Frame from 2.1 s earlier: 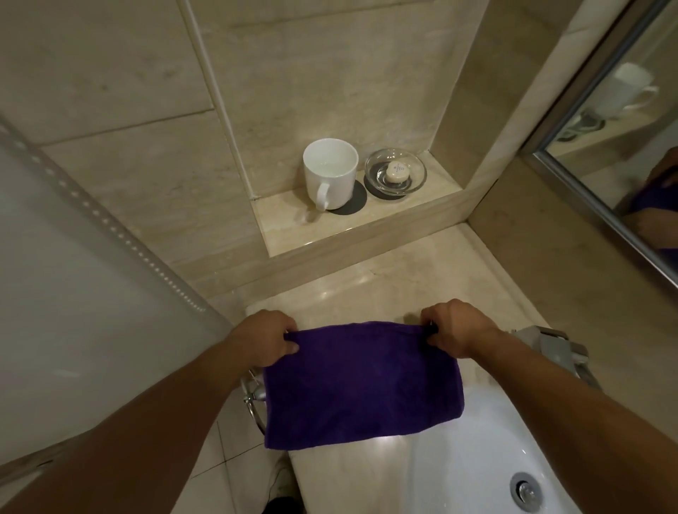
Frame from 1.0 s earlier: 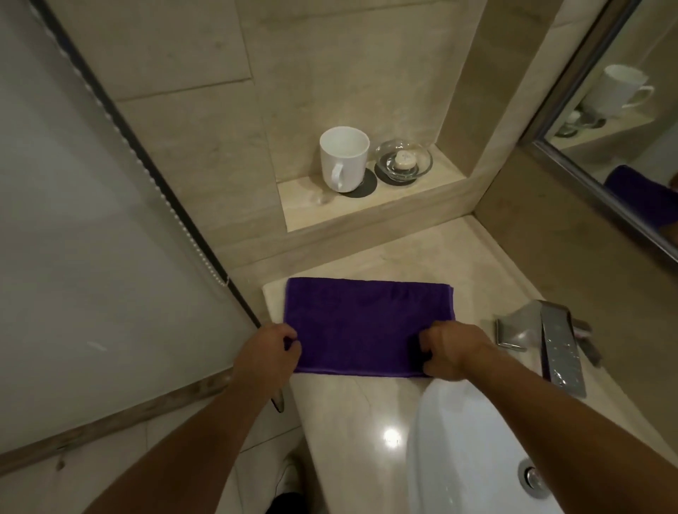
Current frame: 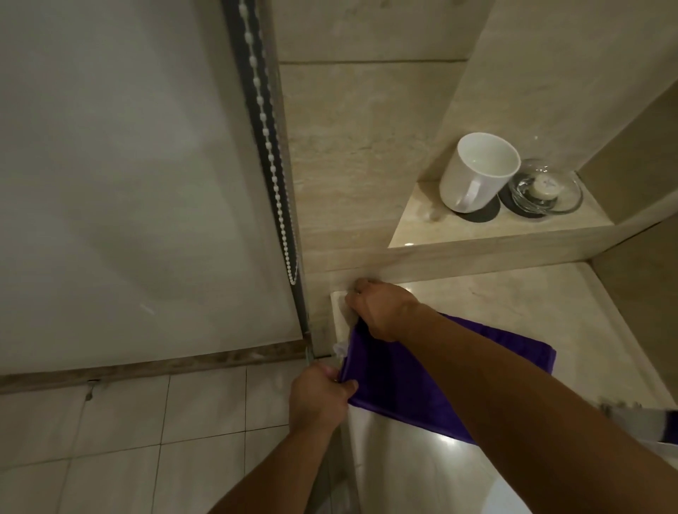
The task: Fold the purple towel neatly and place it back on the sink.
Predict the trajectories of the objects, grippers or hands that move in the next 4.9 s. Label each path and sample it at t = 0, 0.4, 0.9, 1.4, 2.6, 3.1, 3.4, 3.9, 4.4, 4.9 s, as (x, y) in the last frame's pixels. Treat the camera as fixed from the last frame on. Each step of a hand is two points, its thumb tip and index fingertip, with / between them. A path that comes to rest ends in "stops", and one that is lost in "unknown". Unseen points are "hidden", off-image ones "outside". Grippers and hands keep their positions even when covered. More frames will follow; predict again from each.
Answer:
purple towel: (418, 379) (418, 385) (423, 380) (440, 362) (438, 365) (444, 381) (446, 381) (444, 379) (456, 373) outside
left hand: (356, 383)/(347, 383) (352, 380)/(346, 380) (331, 314)/(333, 314) (393, 283)/(395, 281) (440, 432)/(433, 424) (401, 330)/(386, 316) (401, 339)/(393, 332) (403, 337)/(392, 335) (416, 332)/(415, 327) (635, 355)/(639, 348)
right hand: (372, 319)/(355, 300) (375, 316)/(364, 310) (431, 292)/(411, 290) (479, 279)/(464, 267) (491, 413)/(479, 384) (463, 305)/(456, 295) (463, 311)/(462, 314) (460, 316)/(442, 307) (501, 328)/(480, 308) outside

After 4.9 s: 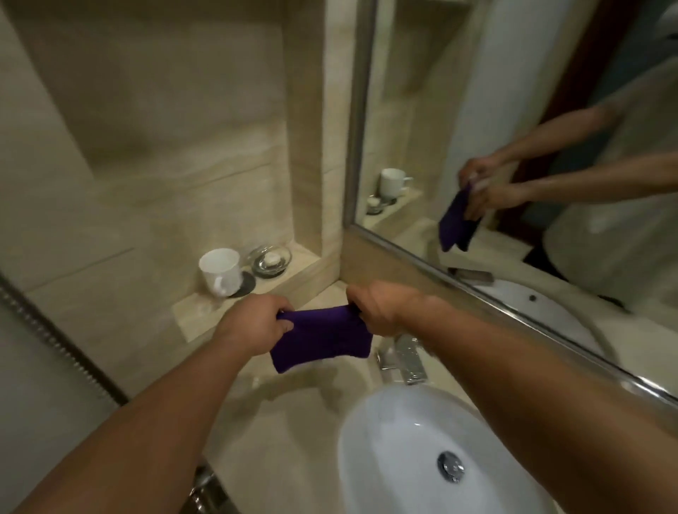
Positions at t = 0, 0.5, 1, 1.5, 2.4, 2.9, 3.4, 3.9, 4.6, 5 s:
purple towel: (321, 336) (510, 411) outside outside outside outside outside outside outside outside
left hand: (289, 320)/(294, 316) (470, 358)/(473, 357) outside outside outside outside outside/(629, 499) (657, 513)/(661, 469) outside/(623, 486) outside/(649, 512)
right hand: (367, 313)/(359, 306) (612, 422)/(576, 399) outside outside outside outside outside outside outside outside

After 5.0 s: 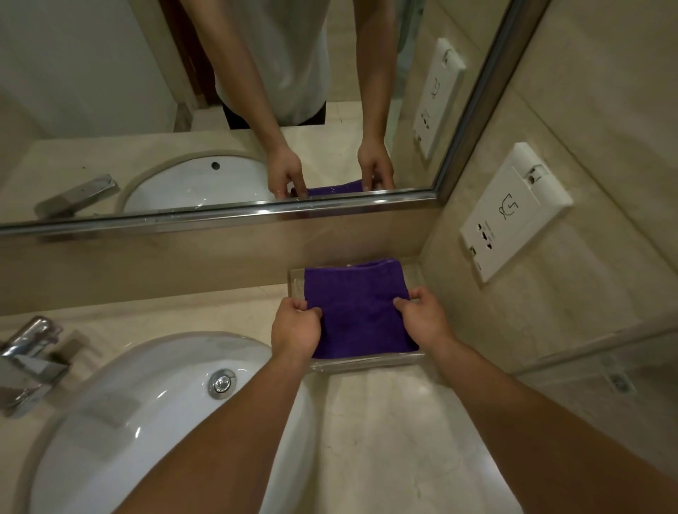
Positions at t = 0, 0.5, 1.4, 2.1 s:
left hand: (313, 308)/(309, 306) (322, 302)/(315, 308) (318, 294)/(313, 275) (359, 314)/(343, 279)
right hand: (396, 296)/(399, 301) (398, 296)/(397, 303) (389, 293)/(400, 268) (373, 309)/(377, 277)

